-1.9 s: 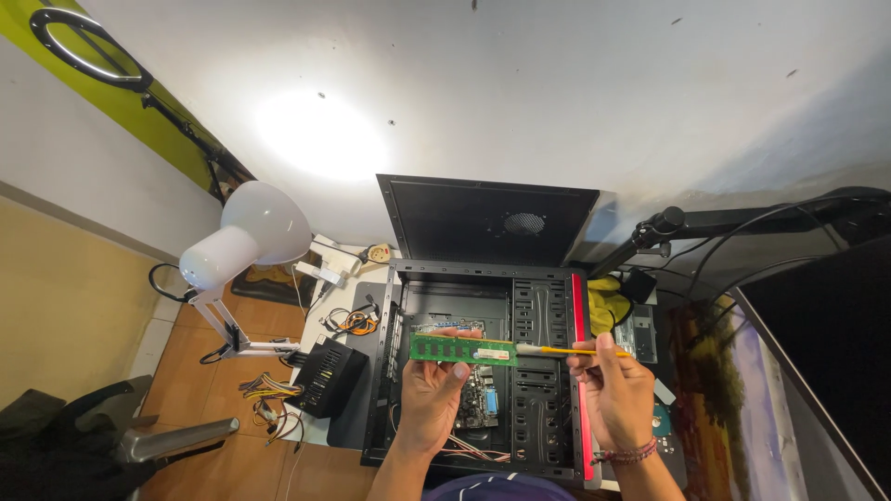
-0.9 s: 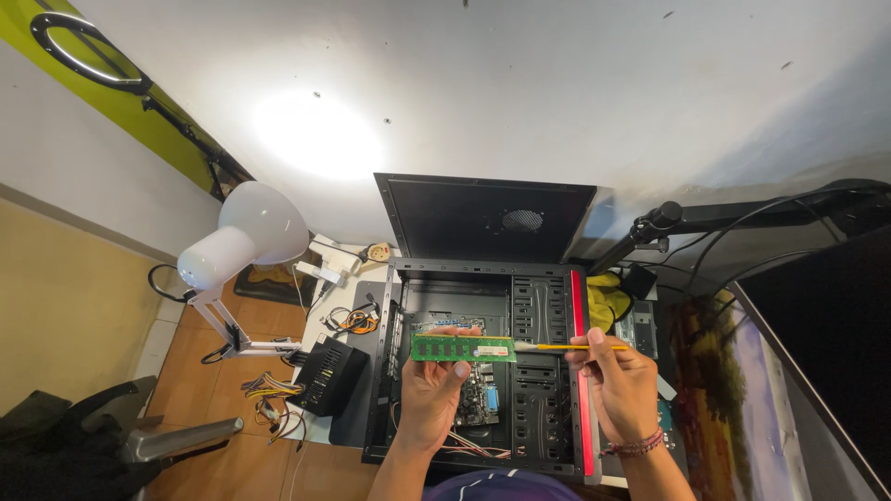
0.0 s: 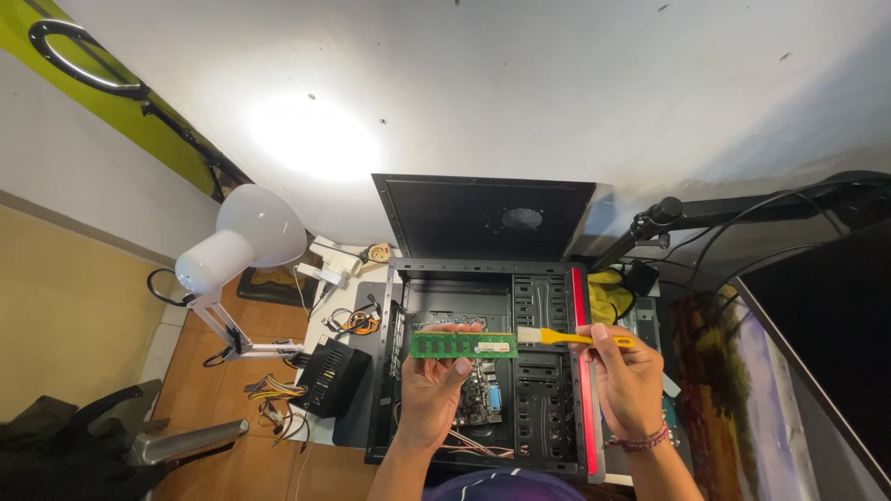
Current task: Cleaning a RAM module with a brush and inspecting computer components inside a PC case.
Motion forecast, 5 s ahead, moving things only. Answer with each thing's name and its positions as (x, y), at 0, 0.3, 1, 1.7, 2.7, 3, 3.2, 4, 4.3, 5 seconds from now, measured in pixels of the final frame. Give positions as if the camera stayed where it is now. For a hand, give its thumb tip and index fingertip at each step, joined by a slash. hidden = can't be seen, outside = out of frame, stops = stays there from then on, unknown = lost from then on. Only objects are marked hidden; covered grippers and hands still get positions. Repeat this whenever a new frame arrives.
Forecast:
green RAM module: (464, 345) (460, 346) (464, 346) (483, 361) (490, 363) (491, 363) (490, 364) (500, 375) stops
small yellow-handled brush: (575, 338) (573, 341) (555, 362) (545, 340) (549, 347) (552, 349) (550, 349) (554, 354) (560, 338) (565, 336)
left hand: (467, 363)/(457, 328) (465, 362)/(453, 328) (473, 363)/(460, 332) (485, 374)/(479, 333) (495, 378)/(488, 338) (495, 378)/(488, 338) (494, 374)/(489, 339) (502, 383)/(499, 351) stops
right hand: (599, 331)/(583, 331) (599, 332)/(583, 332) (577, 350)/(564, 351) (566, 335)/(549, 331) (574, 336)/(556, 337) (574, 336)/(556, 339) (583, 341)/(563, 340) (576, 345)/(561, 341) (587, 335)/(569, 328) (590, 332)/(571, 327)

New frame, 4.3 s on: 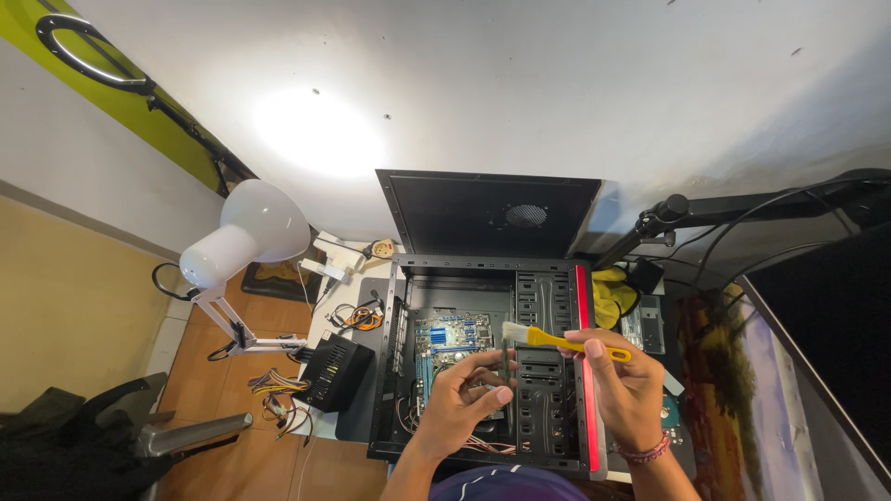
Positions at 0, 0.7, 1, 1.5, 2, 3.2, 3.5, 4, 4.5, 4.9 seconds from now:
green RAM module: (507, 380) (510, 379) (500, 373) (474, 346) (455, 338) (469, 354) (472, 357) (475, 364) (494, 367) (513, 371)
small yellow-handled brush: (565, 344) (571, 341) (576, 342) (554, 363) (544, 359) (571, 339) (581, 334) (626, 367) (604, 389) (604, 389)
left hand: (510, 391)/(508, 354) (508, 391)/(507, 353) (497, 380)/(500, 346) (479, 361)/(463, 333) (464, 354)/(440, 329) (473, 369)/(458, 340) (474, 370)/(460, 338) (470, 370)/(466, 339) (490, 369)/(490, 341) (510, 371)/(505, 341)
right hand: (593, 341)/(574, 334) (596, 338)/(576, 332) (602, 335)/(582, 332) (568, 362)/(553, 360) (563, 363)/(553, 352) (592, 335)/(576, 334) (600, 333)/(586, 330) (627, 378)/(629, 369) (612, 396)/(616, 394) (547, 355)/(546, 342)

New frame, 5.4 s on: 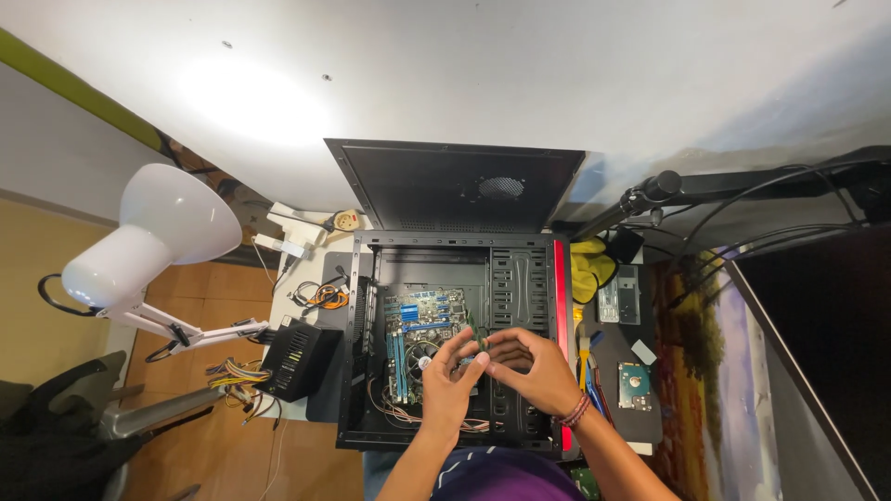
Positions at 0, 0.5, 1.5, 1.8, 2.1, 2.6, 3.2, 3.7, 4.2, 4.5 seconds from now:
green RAM module: (480, 344) (487, 323) (520, 283) (517, 281) (519, 282) (519, 291) (517, 281) (521, 277) (518, 279) (518, 259)
left hand: (484, 356)/(471, 331) (465, 351)/(441, 323) (381, 392)/(373, 374) (380, 395)/(373, 379) (380, 396)/(372, 381) (373, 394)/(368, 377) (370, 386)/(348, 364) (377, 383)/(356, 361) stops
right hand: (488, 368)/(488, 342) (486, 342)/(497, 314) (512, 300)/(529, 282) (508, 299)/(527, 291) (509, 300)/(528, 292) (491, 337)/(499, 325) (511, 293)/(525, 279) (515, 286)/(528, 279) (518, 290)/(530, 282) (523, 267)/(530, 253)

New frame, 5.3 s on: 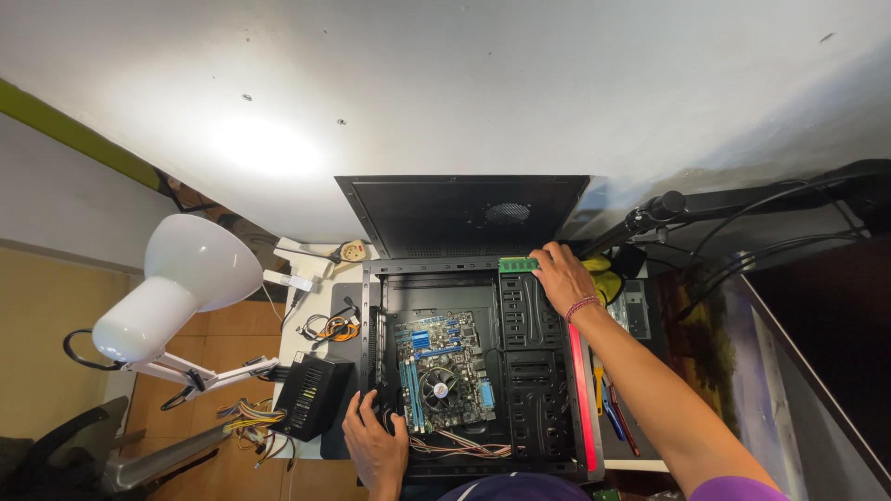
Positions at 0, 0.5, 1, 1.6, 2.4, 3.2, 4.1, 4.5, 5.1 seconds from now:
left hand: (393, 415)/(370, 395) (393, 417)/(369, 396) (391, 418)/(368, 395) (377, 417)/(366, 399) (384, 422)/(372, 401) (375, 420)/(369, 393) (365, 362)/(351, 331) stops
right hand: (535, 272)/(534, 257) (537, 270)/(535, 258) (512, 291)/(514, 269) (466, 402)/(461, 384) (603, 397)/(604, 392) (539, 411)/(540, 402) (464, 408)/(465, 406) (448, 394)/(462, 383) (409, 399)/(442, 363)

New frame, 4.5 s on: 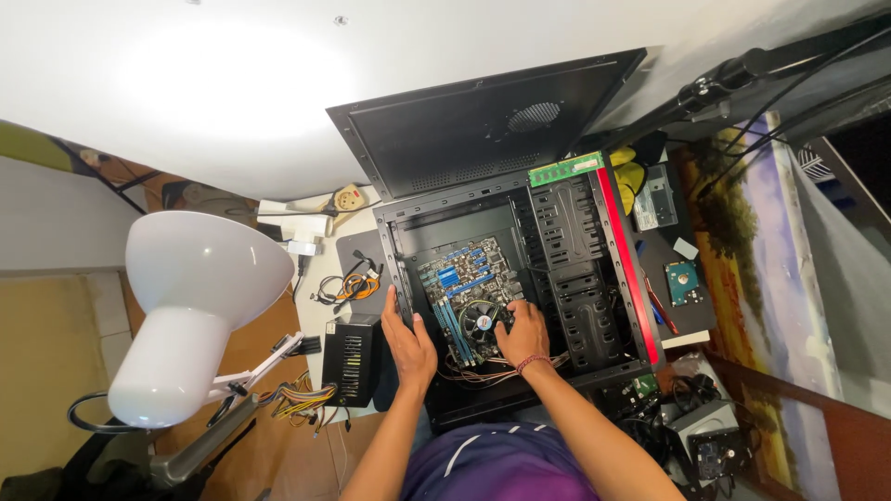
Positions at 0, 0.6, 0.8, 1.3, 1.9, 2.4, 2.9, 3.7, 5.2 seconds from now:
left hand: (414, 316)/(390, 288) (415, 316)/(388, 287) (414, 316)/(388, 287) (411, 319)/(386, 289) (423, 325)/(396, 300) (480, 402)/(474, 389) (483, 410)/(477, 415) (504, 391)/(498, 392) (531, 383)/(515, 386)
right hand: (500, 323)/(511, 309) (466, 340)/(489, 296) (468, 341)/(487, 297) (474, 342)/(495, 301) (487, 357)/(492, 357) (484, 376)/(493, 375) (488, 381)/(500, 380) (533, 387)/(541, 387) (564, 362)/(568, 360)

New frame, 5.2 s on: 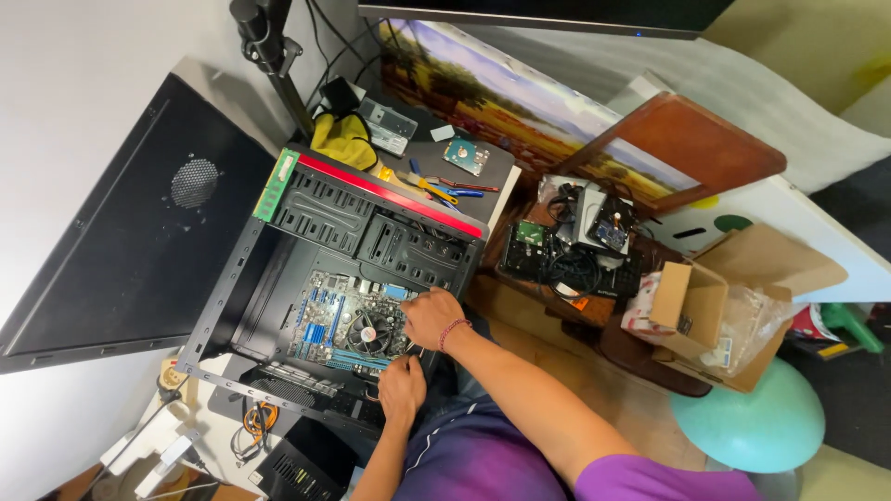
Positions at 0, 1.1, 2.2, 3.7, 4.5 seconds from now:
left hand: (415, 356)/(413, 367) (407, 360)/(407, 367) (368, 382)/(340, 380) (322, 386)/(307, 386) (290, 439)/(271, 446)
right hand: (411, 323)/(415, 317) (405, 329)/(414, 328) (397, 303)/(388, 295) (372, 300)/(353, 297) (369, 354)/(329, 350)

